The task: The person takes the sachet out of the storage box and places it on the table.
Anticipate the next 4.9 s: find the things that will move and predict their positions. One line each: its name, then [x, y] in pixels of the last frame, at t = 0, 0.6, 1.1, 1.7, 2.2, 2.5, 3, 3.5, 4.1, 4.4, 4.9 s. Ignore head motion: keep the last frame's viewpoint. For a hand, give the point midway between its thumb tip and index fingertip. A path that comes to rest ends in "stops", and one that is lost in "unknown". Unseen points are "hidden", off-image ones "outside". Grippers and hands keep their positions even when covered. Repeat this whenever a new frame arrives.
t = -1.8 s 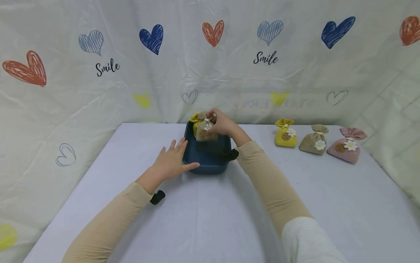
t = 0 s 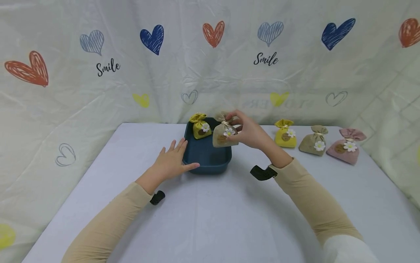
beige sachet with white flower: [224, 133] [237, 134] [249, 136] [261, 141] [278, 146] [284, 147] [292, 150] [300, 155] [304, 159] [306, 159] [308, 161]
right hand: [232, 128] [247, 130] [259, 132] [272, 139] [289, 143] [296, 145] [304, 147] [310, 153] [315, 156] [317, 157] [321, 158]

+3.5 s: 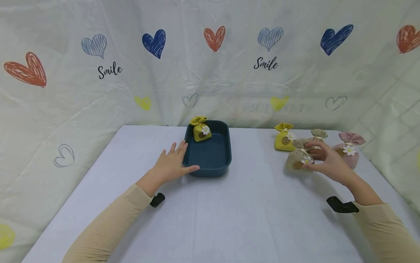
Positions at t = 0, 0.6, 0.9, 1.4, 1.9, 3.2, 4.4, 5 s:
beige sachet with white flower: [300, 158] [304, 162] [306, 163] [309, 164] stops
right hand: [310, 156] [315, 159] [317, 160] [321, 162] [321, 161] [323, 163] [322, 157] [306, 152]

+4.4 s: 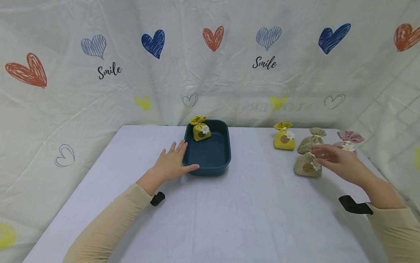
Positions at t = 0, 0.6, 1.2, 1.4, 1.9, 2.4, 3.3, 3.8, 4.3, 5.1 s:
right hand: [320, 155] [304, 151] [286, 142] [279, 139] [265, 132] [254, 125] [232, 118] [222, 115] [217, 116] [209, 124]

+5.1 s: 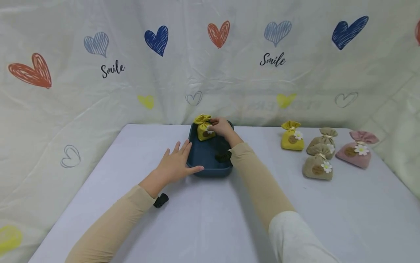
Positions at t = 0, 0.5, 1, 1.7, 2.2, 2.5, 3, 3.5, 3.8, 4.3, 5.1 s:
yellow sachet with white flower: [205, 129] [205, 130] [205, 130] [206, 131] [207, 128] [208, 127] [205, 127] [207, 129] [209, 131] [217, 134] [235, 137]
right hand: [214, 124] [214, 127] [212, 128] [214, 127] [215, 123] [215, 122] [214, 122] [216, 124] [218, 126] [227, 130] [245, 132]

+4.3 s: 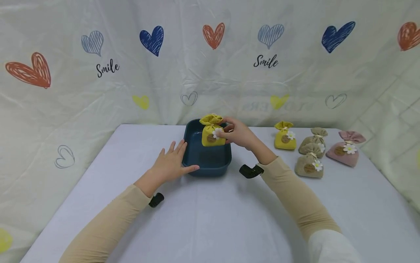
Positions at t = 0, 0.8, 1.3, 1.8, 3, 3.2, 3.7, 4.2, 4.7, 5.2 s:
yellow sachet with white flower: [213, 133] [229, 136] [240, 136] [249, 136] [290, 140] [298, 141] [315, 143] [331, 144] [343, 150] [346, 155]
right hand: [222, 129] [240, 131] [252, 132] [262, 132] [306, 137] [312, 138] [328, 142] [346, 144] [357, 150] [367, 155]

